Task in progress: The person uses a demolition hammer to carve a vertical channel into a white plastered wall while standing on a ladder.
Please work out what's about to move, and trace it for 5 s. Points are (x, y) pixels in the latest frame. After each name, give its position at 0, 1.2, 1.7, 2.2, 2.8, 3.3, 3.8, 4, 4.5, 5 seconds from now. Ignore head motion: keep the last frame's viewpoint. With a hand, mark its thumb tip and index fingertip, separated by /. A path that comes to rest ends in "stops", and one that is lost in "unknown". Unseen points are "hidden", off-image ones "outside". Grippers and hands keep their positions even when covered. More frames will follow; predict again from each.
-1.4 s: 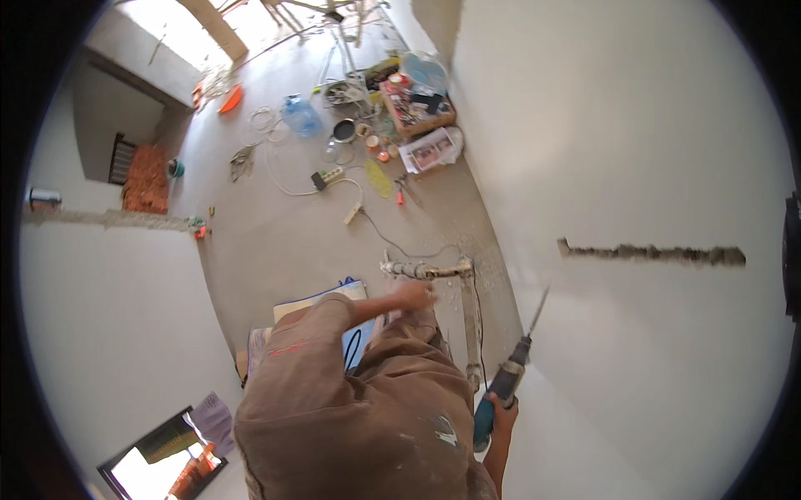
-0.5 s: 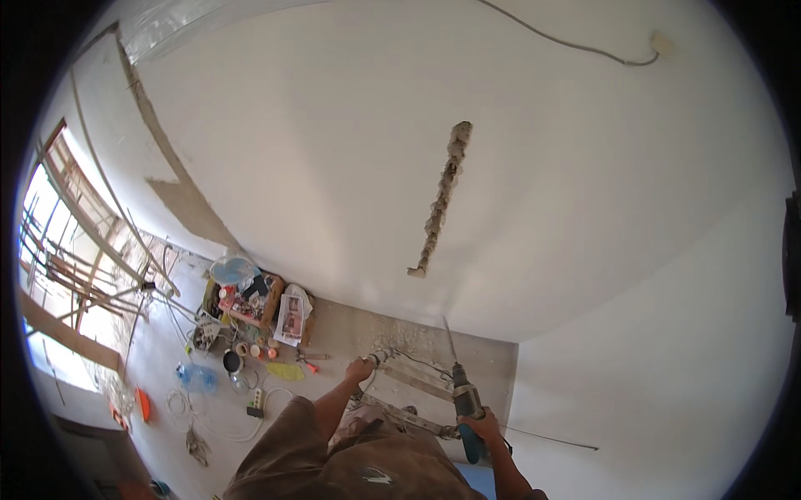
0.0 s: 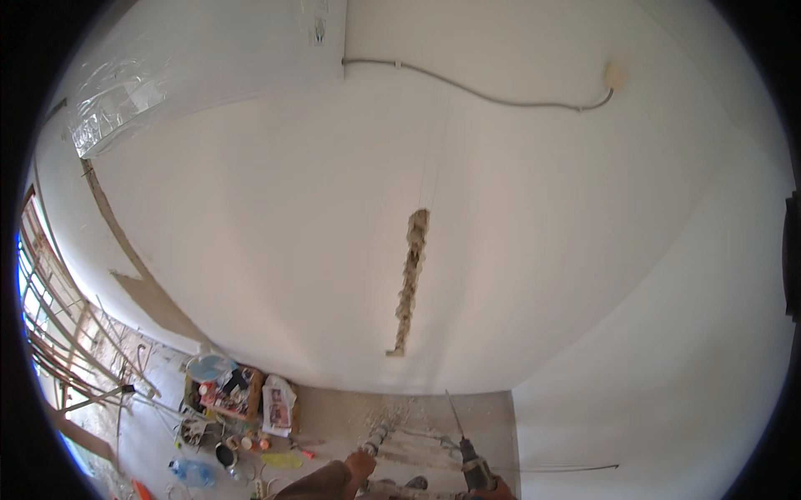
teal and black demolition hammer with chisel bit: (477, 475) (474, 468) (472, 484) (467, 491) (461, 484) (460, 491) (451, 496) (456, 469) (444, 416) (384, 454)
left hand: (372, 461)/(364, 457) (364, 451)/(360, 443) (358, 458)/(358, 451) (356, 465)/(356, 458) (382, 219)/(382, 181) (380, 219)/(394, 168) (374, 220)/(391, 178) (365, 222)/(382, 184) (364, 267)/(368, 234) (359, 466)/(356, 443)
right hand: (470, 498)/(485, 483) (472, 490)/(494, 469) outside/(490, 481) outside/(485, 486) outside/(479, 483) outside/(476, 489) outside/(477, 487) outside/(486, 461) (444, 463)/(481, 393) (413, 492)/(415, 426)

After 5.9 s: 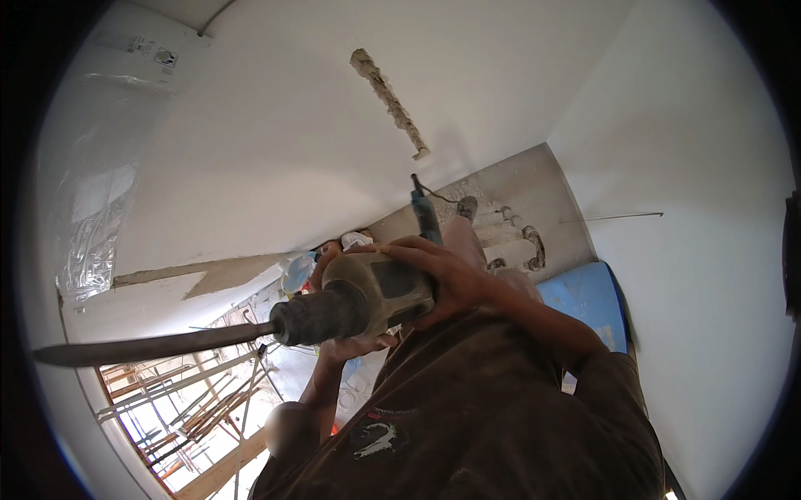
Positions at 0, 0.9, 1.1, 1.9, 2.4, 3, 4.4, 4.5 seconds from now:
teal and black demolition hammer with chisel bit: (382, 291) (374, 296) (387, 290) (431, 209) (423, 183) (407, 196) (432, 162) (421, 150)
left hand: (395, 336)/(372, 280) (387, 326)/(316, 258) (385, 336)/(331, 223) (385, 148)/(421, 148) (385, 127)/(410, 130) (367, 132)/(403, 140) (389, 103)/(417, 113) (384, 96)/(412, 106)
right hand: (413, 322)/(383, 246) (411, 326)/(378, 254) (419, 345)/(400, 244) (478, 337)/(503, 258) (457, 298)/(488, 224) (427, 315)/(468, 230) (458, 279)/(496, 202) (449, 268)/(487, 194)

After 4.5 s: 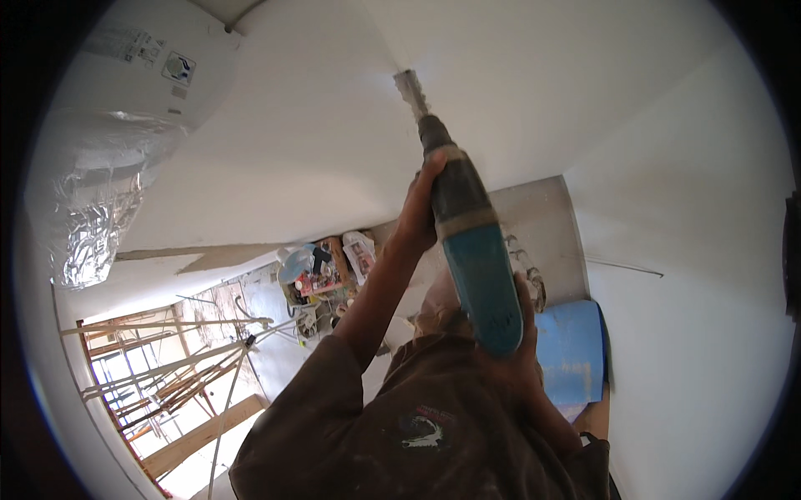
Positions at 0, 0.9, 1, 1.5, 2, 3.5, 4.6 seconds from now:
teal and black demolition hammer with chisel bit: (467, 225) (470, 264) (471, 251) (491, 275) (487, 264) (449, 274) (463, 276)
left hand: (441, 155)/(464, 166) (436, 180)/(463, 192) (436, 168)/(463, 182) (459, 193)/(481, 202) (453, 177)/(479, 187) (415, 189)/(451, 199) (429, 187)/(455, 199)
right hand: (470, 345)/(520, 281) (474, 384)/(525, 312) (475, 369)/(528, 297) (498, 383)/(544, 320) (484, 378)/(538, 312) (454, 390)/(502, 318) (464, 388)/(514, 318)

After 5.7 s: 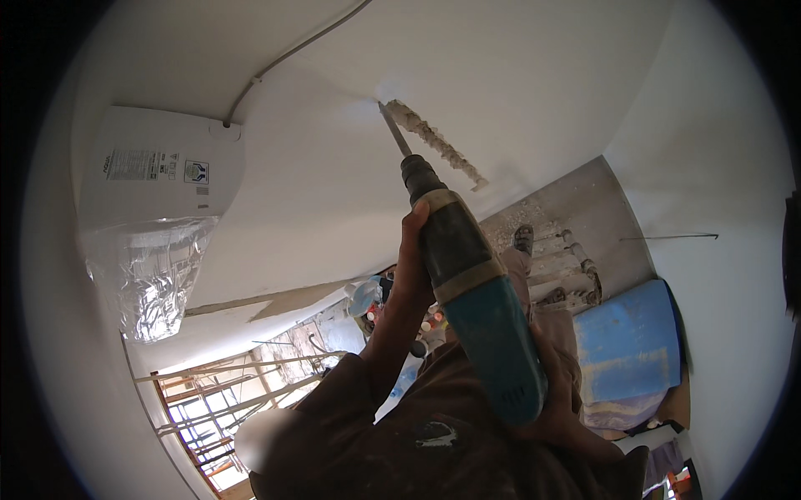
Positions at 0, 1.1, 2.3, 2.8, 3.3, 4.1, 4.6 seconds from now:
teal and black demolition hammer with chisel bit: (469, 279) (490, 278) (467, 278) (468, 255) (492, 289) (475, 256) (459, 265)
left hand: (414, 202)/(458, 206) (441, 199)/(477, 204) (421, 208)/(459, 213) (417, 187)/(457, 196) (436, 206)/(480, 216) (415, 170)/(463, 184) (402, 182)/(456, 194)
right hand: (491, 409)/(539, 322) (507, 402)/(556, 323) (493, 399)/(538, 321) (498, 376)/(536, 294) (510, 408)/(557, 340) (503, 409)/(557, 320) (495, 416)/(548, 328)

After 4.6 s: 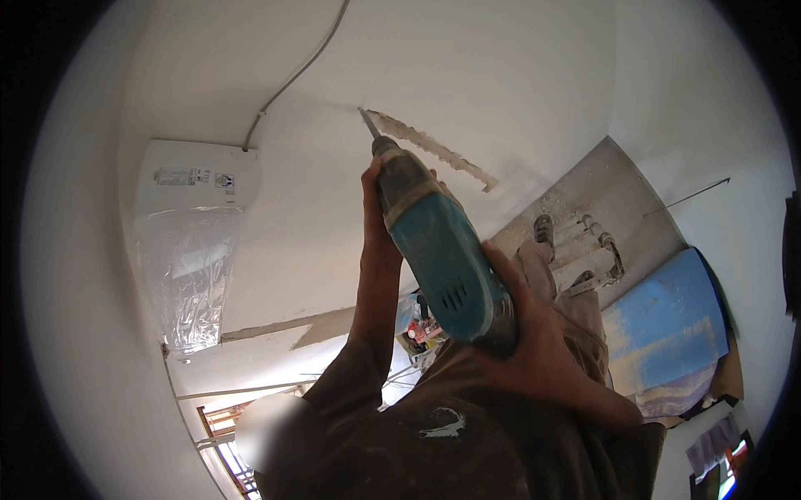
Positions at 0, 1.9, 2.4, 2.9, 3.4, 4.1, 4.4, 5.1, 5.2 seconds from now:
teal and black demolition hammer with chisel bit: (417, 210) (416, 247) (409, 245) (397, 215) (449, 237) (429, 213) (430, 198) (441, 209) (445, 205)
left hand: (372, 163)/(420, 166) (363, 198)/(415, 194) (356, 191)/(406, 182) (354, 173)/(402, 167) (399, 183)/(443, 184) (386, 165)/(430, 167) (384, 161)/(425, 162) (395, 167)/(432, 169) (398, 164)/(432, 166)
right hand: (476, 351)/(497, 242) (468, 383)/(477, 288) (457, 381)/(460, 286) (434, 359)/(446, 254) (499, 363)/(519, 275) (481, 338)/(494, 247) (483, 327)/(498, 233) (498, 326)/(509, 234) (506, 323)/(513, 229)

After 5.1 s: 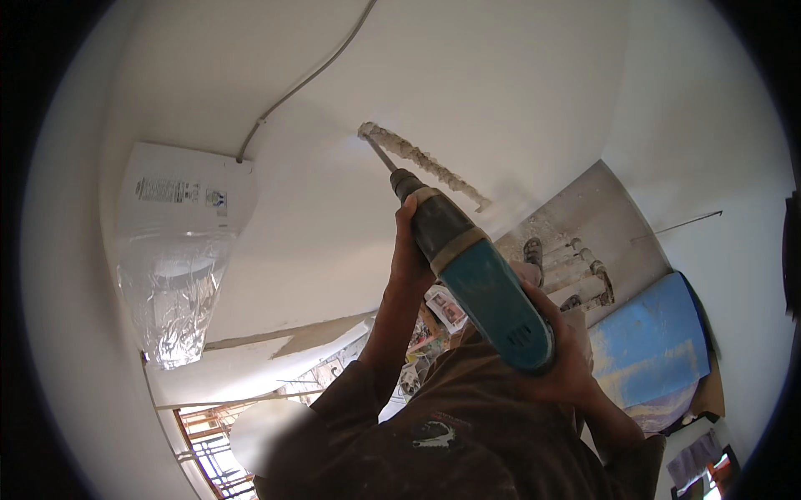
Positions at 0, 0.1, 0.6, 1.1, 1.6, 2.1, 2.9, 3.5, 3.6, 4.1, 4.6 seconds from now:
teal and black demolition hammer with chisel bit: (457, 250) (462, 246) (448, 250) (426, 257) (429, 246) (445, 257) (391, 230) (454, 279) (452, 280) (436, 269) (427, 251)
left hand: (408, 197)/(444, 201) (411, 194)/(446, 198) (402, 200)/(443, 206) (373, 208)/(424, 206) (375, 199)/(425, 200) (391, 207)/(434, 208) (344, 184)/(404, 181) (394, 218)/(438, 218) (393, 214)/(437, 214) (380, 204)/(427, 206) (374, 196)/(423, 201)
right hand: (511, 373)/(529, 283) (519, 370)/(532, 278) (493, 375)/(512, 289) (475, 395)/(490, 303) (480, 382)/(491, 289) (495, 368)/(507, 293) (437, 376)/(425, 272) (502, 403)/(526, 320) (499, 400)/(523, 319) (486, 406)/(502, 313) (474, 398)/(488, 302)

